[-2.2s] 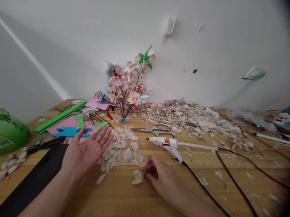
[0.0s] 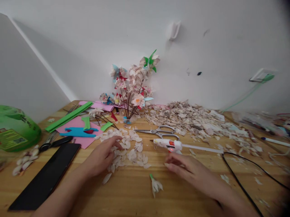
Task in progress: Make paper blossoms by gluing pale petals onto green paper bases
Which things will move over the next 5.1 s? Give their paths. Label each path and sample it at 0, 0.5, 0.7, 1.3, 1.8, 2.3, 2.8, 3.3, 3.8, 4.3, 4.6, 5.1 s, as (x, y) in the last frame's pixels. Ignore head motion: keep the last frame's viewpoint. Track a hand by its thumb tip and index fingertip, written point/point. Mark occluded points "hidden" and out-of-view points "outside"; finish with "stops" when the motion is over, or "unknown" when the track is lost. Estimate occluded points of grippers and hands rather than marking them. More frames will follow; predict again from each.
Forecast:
white hot glue gun: (172, 146) (172, 145) (172, 146) (172, 147) (172, 147) (172, 147) (176, 147) (173, 158) (174, 158) (175, 154) (173, 158) (170, 161)
pale petal: hidden hidden hidden hidden hidden hidden (126, 140) (135, 148) (136, 147) (138, 152) (132, 141) (134, 147)
left hand: (108, 155)/(122, 141) (112, 156)/(123, 143) (115, 153)/(123, 142) (120, 149)/(126, 136) (119, 152)/(123, 138) (119, 143)/(123, 130) (128, 141)/(123, 132) (136, 145)/(128, 137) (136, 146)/(125, 135) (137, 150)/(130, 138) (135, 150)/(131, 138) (134, 153)/(132, 137)
right hand: (167, 164)/(166, 168) (174, 157)/(174, 147) (168, 155)/(168, 150) (166, 150)/(163, 148) (166, 150)/(164, 149) (166, 151)/(164, 149) (168, 150)/(165, 149) (165, 164)/(161, 160) (164, 162)/(160, 158) (166, 159)/(161, 156) (164, 162)/(165, 164) (162, 163)/(166, 167)

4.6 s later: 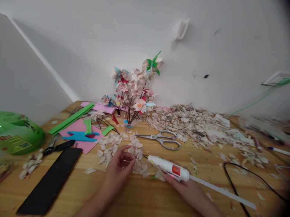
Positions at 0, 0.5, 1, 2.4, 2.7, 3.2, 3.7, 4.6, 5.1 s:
white hot glue gun: (173, 170) (169, 174) (165, 178) (165, 177) (165, 177) (166, 177) (165, 177) (178, 154) (177, 153)
pale petal: (132, 151) (133, 156) (135, 158) (136, 158) (135, 158) (136, 158) (136, 158) (138, 162) (136, 159)
left hand: (135, 160)/(131, 147) (134, 162)/(132, 146) (135, 158)/(126, 149) (135, 159)/(127, 150) stops
right hand: (163, 173)/(165, 175) (161, 175)/(165, 179) (159, 178)/(161, 180) (158, 177)/(164, 182) (159, 177)/(165, 183) (159, 179)/(164, 181) (159, 178)/(164, 180) (171, 157)/(168, 154) (184, 177)/(187, 175)

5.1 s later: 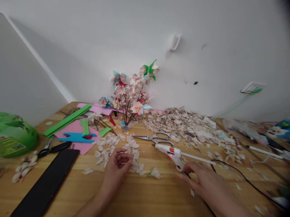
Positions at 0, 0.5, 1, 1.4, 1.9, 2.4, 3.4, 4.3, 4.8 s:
pale blossom with green paper base: (155, 173) (152, 171) (148, 169) (146, 168) (147, 169) (144, 176) (142, 187) (143, 172) (142, 172)
pale petal: (134, 158) (133, 161) (132, 159) (131, 157) (132, 158) (133, 159) (140, 170) (139, 167) (140, 166)
left hand: (133, 159)/(125, 151) (134, 161)/(126, 153) (132, 158)/(124, 151) (130, 157)/(122, 149) (131, 158)/(124, 151) (132, 160)/(125, 151) (131, 173)/(136, 168) (137, 166)/(131, 157) (139, 168)/(133, 158)
right hand: (177, 173)/(179, 171) (153, 184)/(150, 180) (155, 171)/(153, 173) (149, 168)/(148, 169) (149, 172)/(148, 173) (150, 174)/(144, 175) (153, 185)/(142, 177) (148, 173)/(143, 172) (147, 171)/(142, 173)

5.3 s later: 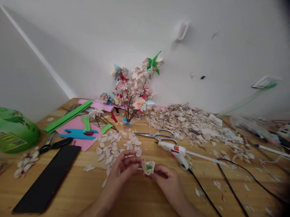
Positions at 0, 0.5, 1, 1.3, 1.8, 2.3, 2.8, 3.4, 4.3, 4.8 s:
pale blossom with green paper base: (149, 167) (155, 158) (154, 158) (154, 158) (154, 166) (152, 163) (151, 163) (148, 166) (145, 175) (139, 186)
left hand: (138, 163)/(134, 153) (142, 179)/(134, 149) (142, 182)/(131, 148) (138, 188)/(138, 153) (138, 190)/(143, 156) (138, 186)/(140, 154) (133, 188)/(142, 158) (127, 158)/(124, 144) (139, 163)/(130, 151) (93, 135)/(90, 132)
right hand: (148, 171)/(147, 172) (151, 168)/(153, 167) (149, 167)/(149, 164) (149, 166)/(150, 167) (152, 167)/(149, 167) (150, 165)/(148, 167) (155, 164)/(150, 166) (158, 164)/(152, 167) (156, 169)/(147, 170) (148, 178)/(138, 177)

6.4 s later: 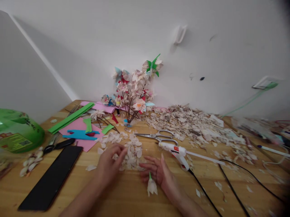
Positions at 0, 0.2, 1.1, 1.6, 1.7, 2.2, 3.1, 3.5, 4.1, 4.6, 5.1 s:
white hot glue gun: (175, 150) (175, 150) (175, 150) (175, 149) (174, 149) (174, 149) (174, 145) (174, 146) (170, 145) (163, 148) (164, 153)
pale blossom with green paper base: (152, 186) (149, 177) (123, 149) (124, 163) (133, 172) (132, 179) stops
pale petal: hidden hidden hidden hidden hidden hidden (135, 149) (140, 146) (150, 152) (147, 164) (146, 168)
left hand: (126, 150)/(123, 160) (149, 179)/(145, 170) (125, 147)/(123, 144) (124, 162)/(127, 154) (131, 173)/(138, 164) (127, 150)/(129, 140) (135, 151)/(130, 136) (140, 150)/(137, 142) (152, 157)/(144, 147) (149, 166)/(142, 151) (146, 154)/(141, 152)
right hand: (161, 155)/(145, 159) (167, 152)/(147, 151) (171, 149)/(155, 149) (178, 163)/(185, 168) (177, 161)/(182, 160) (169, 154)/(167, 153) (164, 149)/(162, 148) (161, 149)/(161, 147) (155, 159)/(159, 149) (154, 169)/(154, 156) (153, 164)/(153, 156)

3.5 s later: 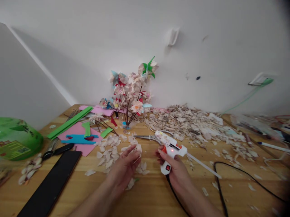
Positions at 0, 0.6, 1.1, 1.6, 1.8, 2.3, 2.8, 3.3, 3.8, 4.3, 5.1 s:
white hot glue gun: (172, 147) (169, 146) (162, 149) (163, 154) (160, 162) (175, 165) (167, 169) stops
pale petal: (139, 148) (148, 154) (145, 167) (145, 171) (146, 170) (135, 152) (132, 151) stops
left hand: (139, 152)/(135, 145) (150, 159)/(143, 150) (148, 169)/(141, 154) (145, 156)/(140, 154) (148, 161)/(142, 156) (136, 153)/(128, 147) (133, 151)/(125, 147) stops
right hand: (159, 151)/(160, 148) (153, 161)/(158, 150) (152, 172)/(152, 158) (152, 166)/(152, 158) (153, 168)/(151, 161) (162, 166)/(166, 169) (159, 173)/(160, 175) (159, 173)/(160, 173) (158, 173)/(159, 178) (158, 173)/(159, 178) (157, 174)/(161, 179)

